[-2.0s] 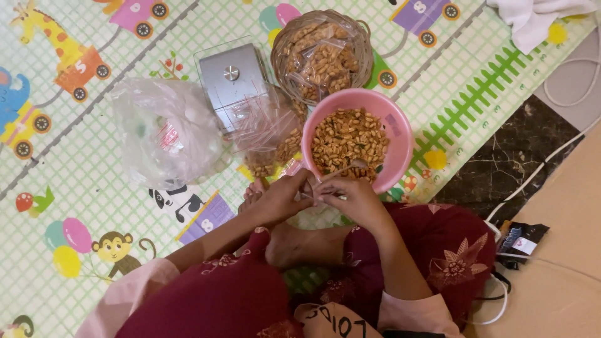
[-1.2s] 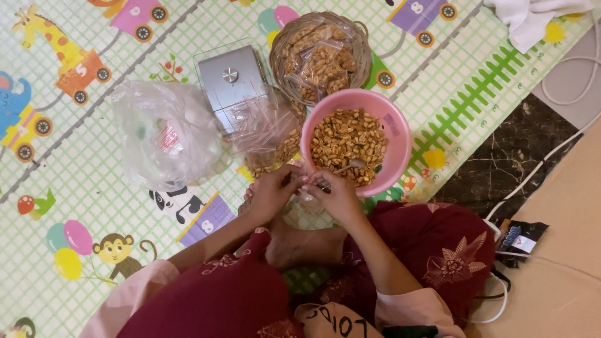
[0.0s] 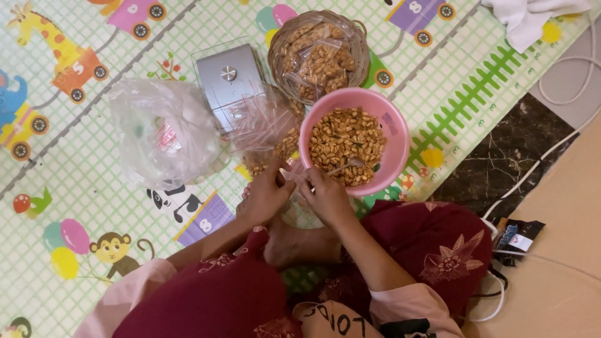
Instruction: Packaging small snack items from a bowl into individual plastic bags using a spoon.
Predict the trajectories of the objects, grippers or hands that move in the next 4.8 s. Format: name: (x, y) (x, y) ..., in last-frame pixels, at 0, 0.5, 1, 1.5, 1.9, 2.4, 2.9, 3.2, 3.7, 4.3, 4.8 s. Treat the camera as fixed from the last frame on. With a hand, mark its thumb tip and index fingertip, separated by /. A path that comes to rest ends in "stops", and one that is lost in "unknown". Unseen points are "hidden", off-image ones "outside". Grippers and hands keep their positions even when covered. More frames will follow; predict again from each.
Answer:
metal spoon: (342, 168) (342, 168) (342, 168) (343, 165) (382, 141) (347, 149) (341, 147) (341, 149) (343, 143) (342, 146) (347, 149)
small clear zip bag: (296, 178) (304, 185) (305, 188) (309, 192) (310, 198) (309, 197) (308, 195) (304, 190) (302, 187) (299, 184) (295, 177)
left hand: (289, 186)/(288, 174) (300, 195)/(303, 176) (305, 189)/(307, 174) (312, 206)/(309, 180) (316, 211)/(315, 190) (316, 207)/(313, 188) (313, 204)/(310, 184) (308, 199)/(302, 176) (308, 196)/(299, 175) (306, 191)/(294, 172) (306, 182)/(289, 158)
right hand: (304, 181)/(307, 180) (311, 181)/(305, 177) (306, 189)/(308, 178) (329, 179)/(325, 174) (386, 139)/(386, 136) (355, 147)/(349, 146) (358, 148)/(350, 144) (359, 150)/(352, 145) (356, 144)/(351, 140) (359, 146)/(352, 144) (368, 147)/(361, 144)

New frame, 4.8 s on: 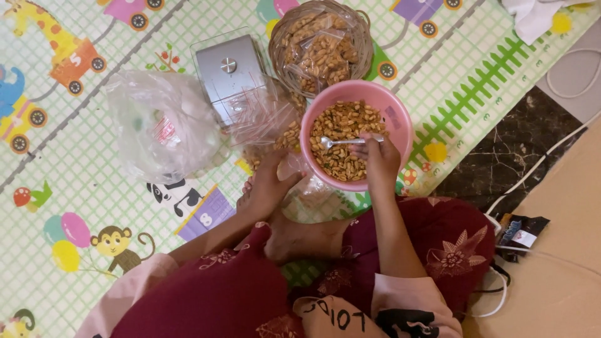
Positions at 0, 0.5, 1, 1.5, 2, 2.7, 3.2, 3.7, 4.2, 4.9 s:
metal spoon: (349, 142) (330, 159) (336, 142) (342, 143) (361, 129) (348, 129) (357, 124) (350, 128) (351, 125) (353, 134)
right hand: (371, 139)/(363, 136) (341, 159)/(336, 155) (343, 136)/(337, 137) (366, 137)/(358, 137) (376, 129)/(373, 127) (365, 135)/(363, 126) (369, 130)/(370, 123) (363, 132)/(363, 126) (364, 132)/(365, 126) (381, 129)/(371, 130)

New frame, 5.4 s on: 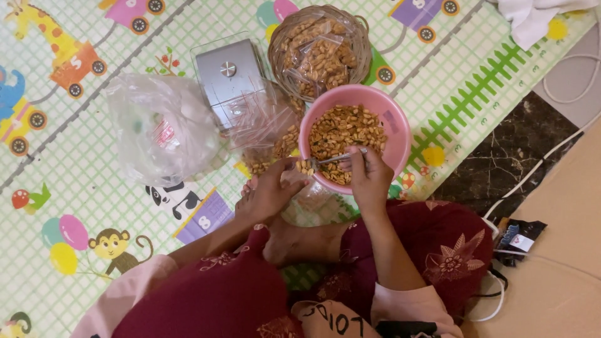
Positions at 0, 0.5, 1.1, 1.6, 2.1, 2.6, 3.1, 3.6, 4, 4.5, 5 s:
metal spoon: (334, 159) (331, 160) (331, 162) (326, 160) (369, 141) (345, 143) (344, 141) (343, 140) (348, 138) stops
right hand: (357, 151)/(348, 150) (351, 151)/(343, 153) (351, 151)/(342, 153) (343, 153)/(335, 150) (389, 137)/(383, 137) (361, 138)/(354, 140) (361, 136)/(355, 137) (361, 135)/(355, 132) (369, 136)/(364, 132) (364, 133)/(361, 132) (359, 135)/(355, 133)

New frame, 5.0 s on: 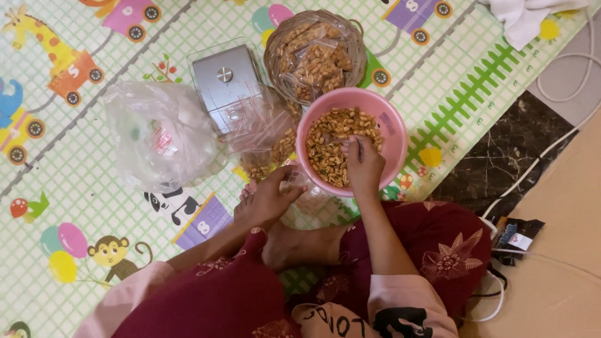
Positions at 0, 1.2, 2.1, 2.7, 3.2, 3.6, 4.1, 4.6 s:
metal spoon: (344, 141) (343, 141) (347, 138) (339, 139) (343, 146) (333, 154) (340, 144) (386, 167)
small clear zip bag: (296, 182) (297, 182) (297, 182) (297, 181) (290, 168) (292, 167) (288, 166) (288, 159)
left hand: (303, 190)/(294, 168) (303, 191)/(294, 170) (305, 190)/(295, 170) (305, 190)/(295, 169) (300, 174)/(286, 157) (302, 175)/(290, 154) (297, 163)/(284, 154) (282, 134)/(279, 142)
right hand: (355, 139)/(350, 138) (363, 143)/(356, 139) (365, 139)/(361, 137) (363, 140)/(355, 137) (372, 141)/(361, 141) (357, 149)/(346, 149) (373, 145)/(364, 142) (403, 172)/(403, 167)

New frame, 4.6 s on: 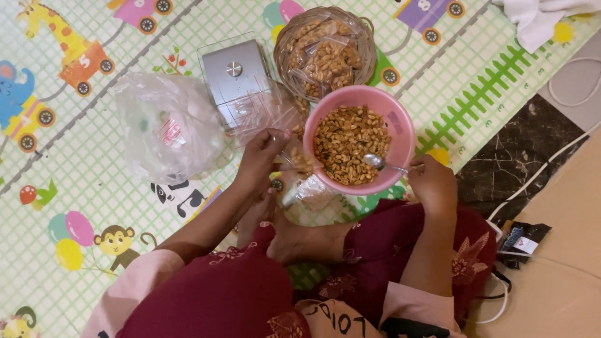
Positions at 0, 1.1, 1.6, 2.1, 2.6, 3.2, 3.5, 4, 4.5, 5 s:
metal spoon: (393, 167) (392, 166) (392, 166) (390, 167) (389, 167) (380, 162) (382, 163) (387, 162) stops
small clear zip bag: (296, 156) (322, 160) (317, 163) (283, 148) (262, 154) (231, 143) (231, 142) (229, 132) stops
left hand: (290, 131)/(287, 138) (318, 172)/(317, 155) (320, 172)/(318, 161) (286, 152)/(280, 154) (250, 134)/(252, 131) (230, 131)/(231, 137) (242, 137)/(224, 127) (224, 122)/(233, 114) (205, 120)/(203, 95) (202, 148)/(183, 123)
right hand: (410, 173)/(410, 168) (330, 171)/(331, 165) (325, 174)/(325, 166) (354, 162)/(364, 144) (352, 165)/(358, 153) (370, 160)/(374, 151) (371, 157)/(377, 150) (369, 154)/(368, 148) (300, 194)/(300, 186) (305, 187)/(302, 183)

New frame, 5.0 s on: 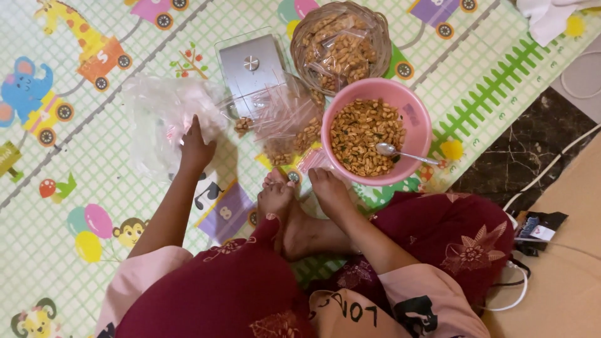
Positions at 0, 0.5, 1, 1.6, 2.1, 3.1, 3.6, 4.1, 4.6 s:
small clear zip bag: hidden hidden (309, 186) (314, 193) (324, 189) (315, 189) stops
left hand: (214, 142)/(195, 118) (257, 146)/(255, 125) (305, 178)/(311, 176) (309, 182)/(316, 176) (322, 195)/(326, 171) (313, 175)/(313, 170) (314, 179)/(313, 170) (316, 179)/(316, 174) (311, 181)/(314, 176)
right hand: (317, 181)/(314, 176) (320, 179)/(321, 177) (319, 179)/(321, 174) (320, 194)/(322, 177) (331, 190)/(327, 179) (316, 179)/(319, 175) (313, 187)/(321, 171) (321, 181)/(319, 173) (322, 184)/(318, 174)

